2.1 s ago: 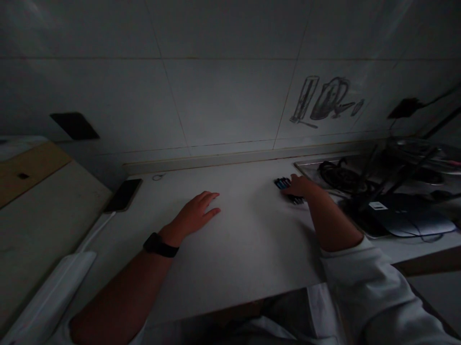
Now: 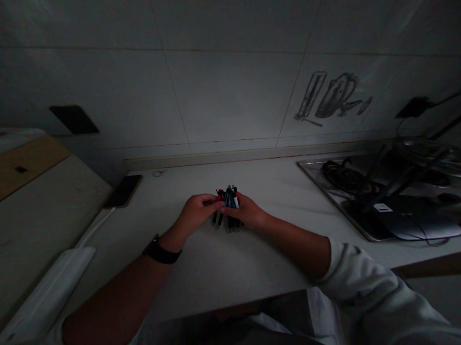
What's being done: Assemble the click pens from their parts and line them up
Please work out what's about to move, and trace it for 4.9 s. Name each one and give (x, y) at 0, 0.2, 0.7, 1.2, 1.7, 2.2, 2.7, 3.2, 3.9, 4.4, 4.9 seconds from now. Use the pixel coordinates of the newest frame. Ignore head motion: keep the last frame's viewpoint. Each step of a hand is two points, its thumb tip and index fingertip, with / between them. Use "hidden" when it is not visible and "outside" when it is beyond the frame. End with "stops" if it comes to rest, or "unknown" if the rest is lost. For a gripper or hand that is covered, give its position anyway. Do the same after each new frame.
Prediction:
bunch of red and blue click pens: (228, 207) (228, 212) (226, 215) (225, 217) (226, 218) (227, 219) (233, 219) (237, 219) (232, 228) (231, 241) (229, 240)
white click pen barrel: (236, 202) (233, 205) (236, 200) (236, 197) hidden hidden hidden (261, 223) (253, 234) (248, 243) (247, 224)
black pen grip section: hidden hidden hidden hidden hidden hidden hidden (266, 232) (256, 241) (253, 254) (253, 235)
small silver pen tip: hidden hidden hidden hidden hidden hidden hidden hidden (259, 248) (257, 262) (256, 243)
left hand: (223, 203)/(221, 204) (225, 207)/(221, 207) (220, 214)/(219, 203) (216, 212)/(216, 206) (219, 206)/(217, 203) (224, 206)/(223, 202) (231, 209)/(228, 197) (236, 213)/(236, 199) (234, 215)/(238, 202) (234, 221)/(234, 204) (236, 223)/(236, 206)
right hand: (220, 211)/(221, 199) (220, 215)/(221, 204) (231, 210)/(231, 204) (231, 207)/(234, 205) (231, 209)/(234, 207) (231, 206)/(234, 204) (240, 208)/(241, 201) (251, 204)/(246, 197) (241, 212)/(235, 205) (238, 220)/(235, 211) (241, 208)/(236, 197)

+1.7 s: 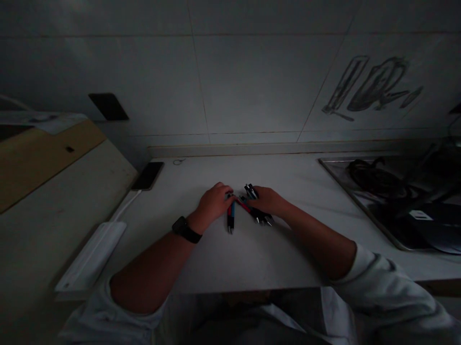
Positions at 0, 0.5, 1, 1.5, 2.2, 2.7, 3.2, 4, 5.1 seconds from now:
bunch of red and blue click pens: (243, 209) (245, 210) (250, 210) (253, 211) (248, 219) (246, 231) (244, 230) stops
white click pen barrel: hidden hidden hidden (276, 218) (267, 228) (263, 236) (262, 218) (253, 197) (236, 185)
black pen grip section: hidden hidden hidden (280, 227) (270, 235) (267, 246) (267, 229) (263, 207) (249, 184)
small silver pen tip: hidden hidden hidden hidden (273, 242) (270, 255) (270, 237) hidden hidden
left hand: (235, 197)/(233, 194) (240, 197)/(239, 194) (247, 202)/(244, 189) (251, 205)/(253, 192) (250, 208)/(254, 195) (249, 213)/(250, 196) (251, 215)/(252, 199) (242, 195)/(245, 184) (224, 186)/(225, 184)
right hand: (247, 201)/(249, 200) (247, 199)/(250, 197) (255, 201)/(256, 194) (267, 199)/(262, 191) (257, 205)/(251, 198) (253, 213)/(250, 204) (257, 201)/(252, 190) (243, 191)/(243, 177) (251, 185)/(248, 188)

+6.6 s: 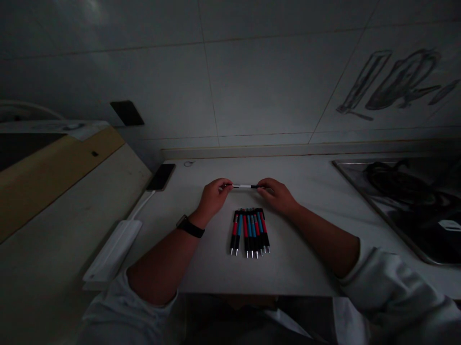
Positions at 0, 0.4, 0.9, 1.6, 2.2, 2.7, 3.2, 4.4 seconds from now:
white click pen barrel: (242, 186) (242, 186) (242, 187) (242, 188) (239, 185) (233, 188) (234, 190) (186, 208)
black pen grip section: (256, 186) (256, 187) (255, 187) (259, 189) (265, 189) (266, 191) (266, 191) hidden
left hand: (231, 186)/(232, 185) (231, 187)/(233, 186) (231, 186)/(232, 186) (233, 187)/(233, 186) (230, 185)/(230, 184) (228, 186)/(231, 184) (230, 187)/(233, 186) (194, 200)/(192, 200)

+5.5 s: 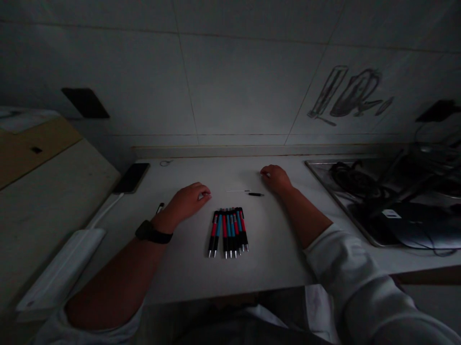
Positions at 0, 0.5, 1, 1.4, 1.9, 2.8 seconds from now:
thin white ink refill: (237, 191) (237, 191) (237, 191) (229, 192) (221, 186) (215, 179)
small dark pen spring: (247, 191) (247, 191) (247, 191) (243, 190) (248, 182) (230, 176)
left hand: (210, 196)/(210, 197) (209, 197)/(208, 197) (210, 197)/(211, 197) (219, 196)/(220, 191) (211, 190)/(212, 191) (206, 186)/(205, 190)
right hand: (264, 175)/(261, 174) (264, 176)/(260, 173) (252, 188)/(251, 187) (247, 190)/(245, 190) (252, 184)/(250, 184) (233, 179)/(236, 179)

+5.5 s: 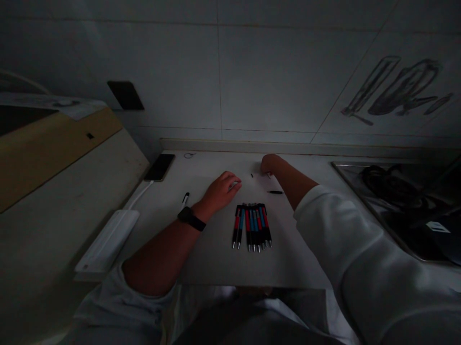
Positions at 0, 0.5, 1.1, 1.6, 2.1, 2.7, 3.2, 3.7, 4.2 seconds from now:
black pen grip section: (275, 192) (275, 192) (275, 192) (275, 192) (274, 193) (254, 186) (249, 186) stops
small silver pen tip: (268, 192) (268, 192) (268, 192) (268, 192) (258, 189) (245, 186) (243, 186) stops

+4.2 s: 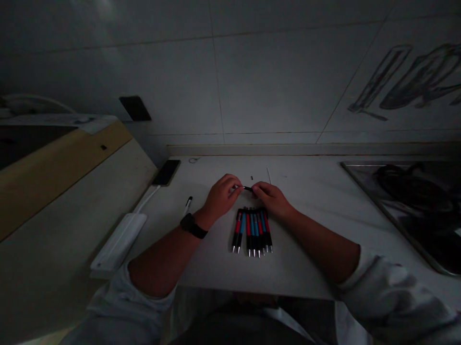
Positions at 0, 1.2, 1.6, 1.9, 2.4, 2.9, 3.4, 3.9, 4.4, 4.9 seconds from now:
black pen grip section: (249, 189) (252, 189) (251, 190) (251, 190) (233, 181) (216, 177) stops
small silver pen tip: (241, 187) (195, 173) stops
left hand: (242, 188)/(242, 189) (194, 174)/(196, 174) unknown
right hand: (253, 189)/(252, 193) (257, 192)/(252, 190) (255, 193)/(251, 190) (254, 192)/(252, 180) (258, 189)/(258, 173) (273, 178)/(272, 166) (278, 179)/(273, 175) (271, 185)/(266, 186) stops

